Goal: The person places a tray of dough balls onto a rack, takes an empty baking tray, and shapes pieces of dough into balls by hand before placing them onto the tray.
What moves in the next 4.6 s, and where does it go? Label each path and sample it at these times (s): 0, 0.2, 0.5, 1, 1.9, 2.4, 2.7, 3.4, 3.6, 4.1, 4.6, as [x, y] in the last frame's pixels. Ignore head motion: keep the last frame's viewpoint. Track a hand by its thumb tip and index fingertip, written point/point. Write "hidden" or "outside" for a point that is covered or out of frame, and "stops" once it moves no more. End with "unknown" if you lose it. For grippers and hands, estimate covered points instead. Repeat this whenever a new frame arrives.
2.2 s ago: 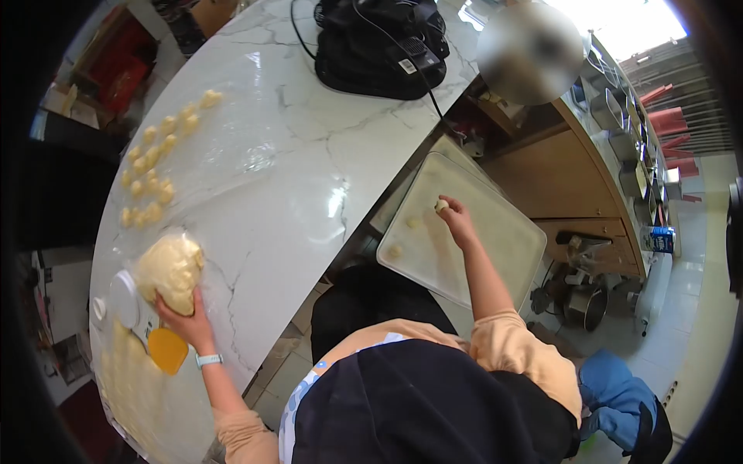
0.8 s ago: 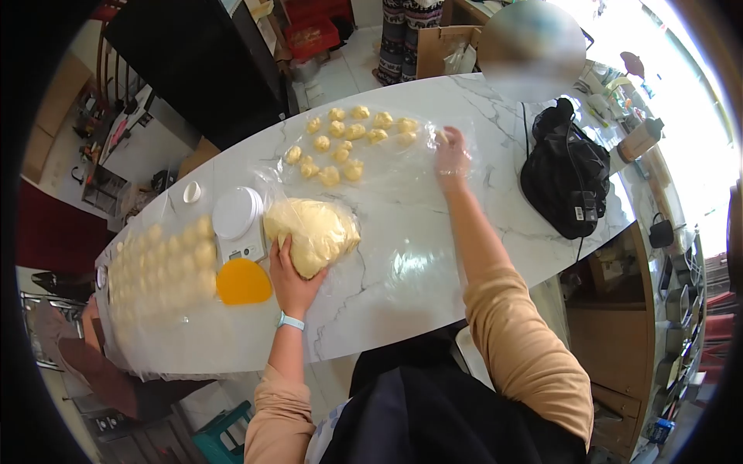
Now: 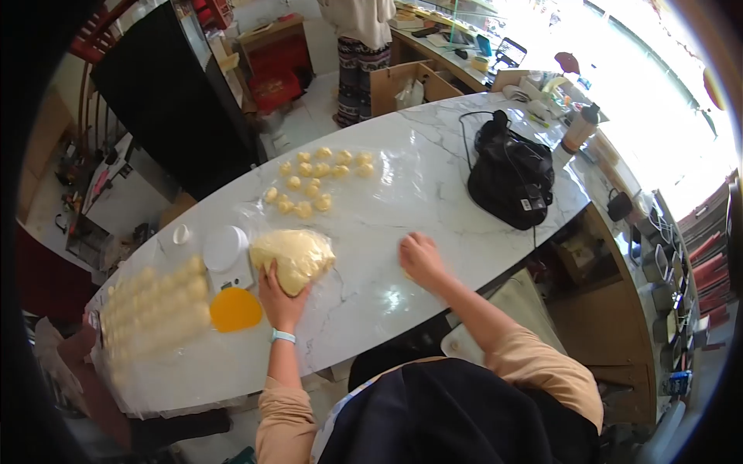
small dough ball: [405, 251] [399, 302] [388, 267] [410, 289] [407, 300] [423, 273] [409, 285] [513, 315] [514, 300] [504, 298] [504, 298]
right hand: [400, 256]/[401, 250] [392, 299]/[393, 295] [389, 270]/[390, 268] [404, 289]/[406, 287] [402, 304]/[401, 299] [413, 273]/[413, 270] [407, 288]/[409, 273] [509, 315]/[515, 312] [508, 302]/[518, 295] [520, 287]/[515, 284] [360, 184]/[365, 163]

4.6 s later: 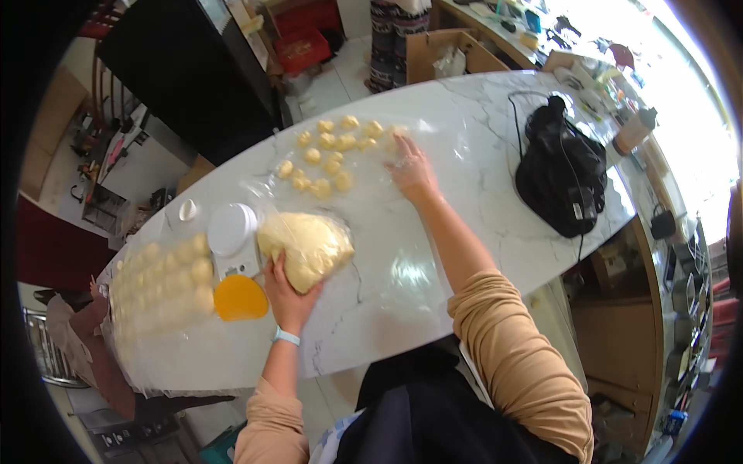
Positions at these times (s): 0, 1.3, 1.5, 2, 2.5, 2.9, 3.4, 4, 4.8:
small dough ball: [396, 145] [468, 291] [421, 273] [442, 288] [445, 307] [446, 292] [454, 295] [463, 299] [531, 335]
right hand: [390, 164]/[397, 139] [459, 281]/[461, 280] [421, 266]/[420, 262] [438, 289]/[437, 271] [441, 297]/[440, 292] [434, 297]/[436, 276] [436, 311]/[441, 273] [455, 293]/[456, 287] [528, 329]/[526, 323]

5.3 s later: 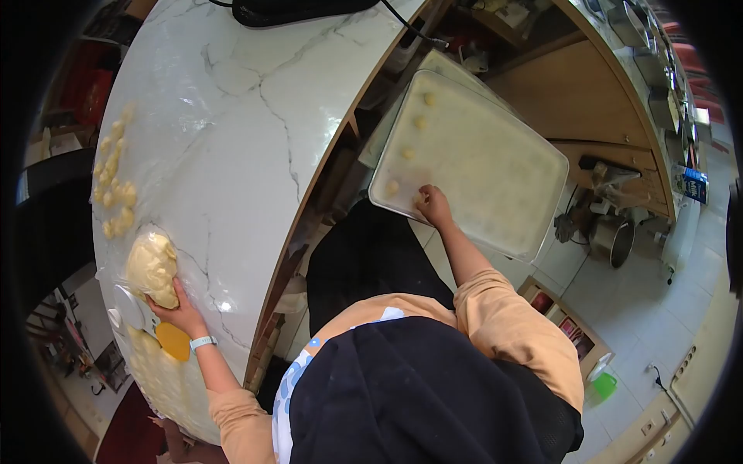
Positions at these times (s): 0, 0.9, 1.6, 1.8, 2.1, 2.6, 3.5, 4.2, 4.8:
small dough ball: [128, 195] [128, 195] [128, 195] [128, 195] [128, 195] [128, 195] [228, 212] [228, 189] [256, 209]
left hand: [174, 279]/[145, 290] outside outside outside outside [249, 453]/[227, 444] [255, 342]/[219, 328] stops
right hand: [417, 203]/[420, 187] [223, 237]/[219, 233] [226, 246]/[222, 241] [227, 244]/[221, 239] [221, 249]/[216, 244] [170, 229]/[155, 218] [220, 232]/[213, 209] [206, 189]/[204, 187] [235, 211]/[232, 209]

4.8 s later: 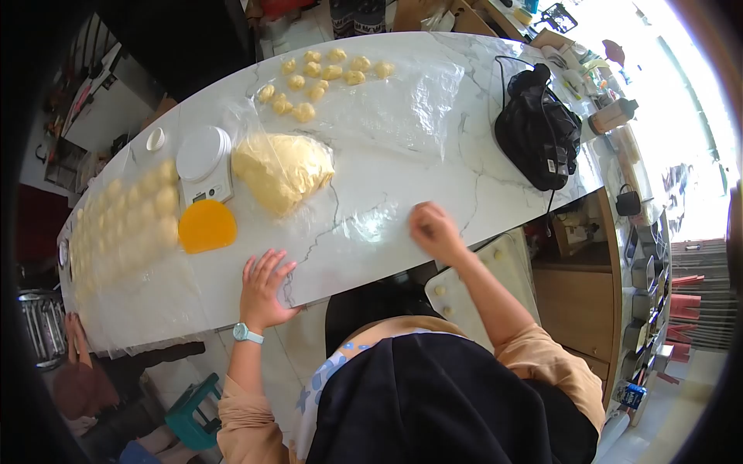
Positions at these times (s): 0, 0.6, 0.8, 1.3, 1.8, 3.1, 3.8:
small dough ball: [424, 230] [393, 202] [435, 198] [412, 211] [393, 206] [473, 297] hidden
right hand: [415, 217]/[416, 215] [391, 201]/[391, 199] [421, 191]/[423, 189] [418, 204]/[421, 182] [386, 207]/[388, 204] [470, 297]/[478, 293] [383, 202]/[378, 174]

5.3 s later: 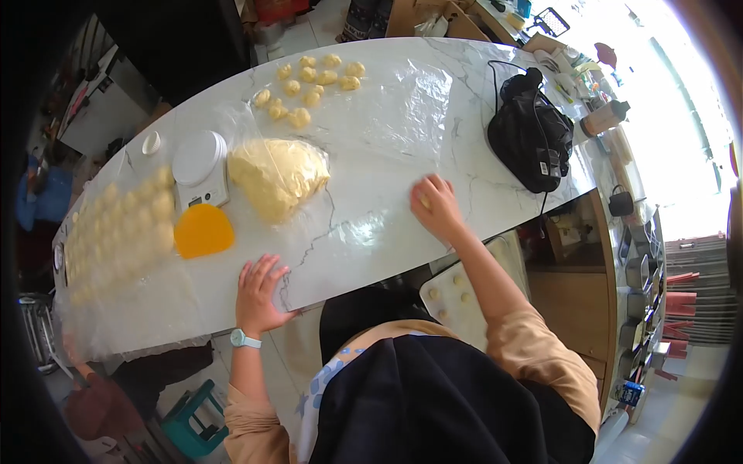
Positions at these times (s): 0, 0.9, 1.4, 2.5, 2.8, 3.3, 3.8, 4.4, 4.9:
small dough ball: [423, 201] [379, 219] [402, 216] [431, 242] [476, 296] [484, 284] stops
small dough ball: [349, 82] [349, 82] [349, 82] [349, 82] [349, 82] [349, 82] [349, 82] [371, 132] [381, 229]
right hand: [412, 198]/[415, 195] [375, 221]/[376, 217] [400, 232]/[397, 209] [425, 255]/[424, 232] [477, 294]/[475, 290] [493, 287]/[502, 286] [369, 167]/[371, 139] [379, 148]/[377, 136] [378, 230]/[375, 222]

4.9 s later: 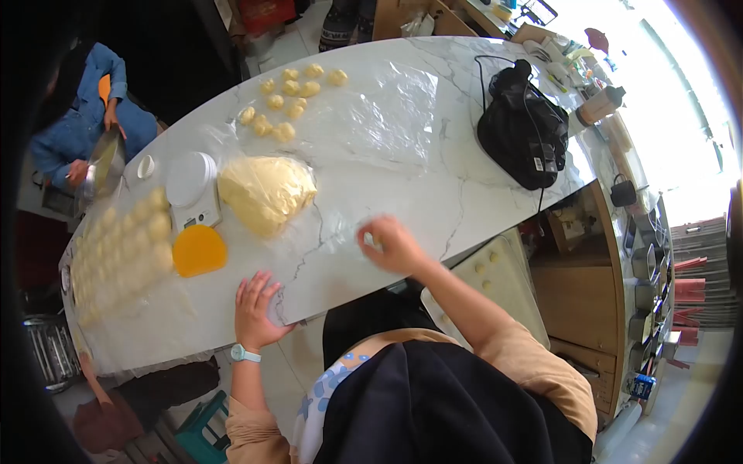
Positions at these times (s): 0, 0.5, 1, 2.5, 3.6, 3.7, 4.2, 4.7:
small dough ball: [370, 240] [417, 231] [404, 191] [419, 215] [507, 277] stops
right hand: [367, 241]/[363, 234] [406, 230]/[407, 226] [397, 189]/[399, 185] [407, 214]/[408, 210] [503, 275]/[511, 276] [500, 274]/[508, 272] [482, 288]/[493, 283] [465, 301]/[474, 293]

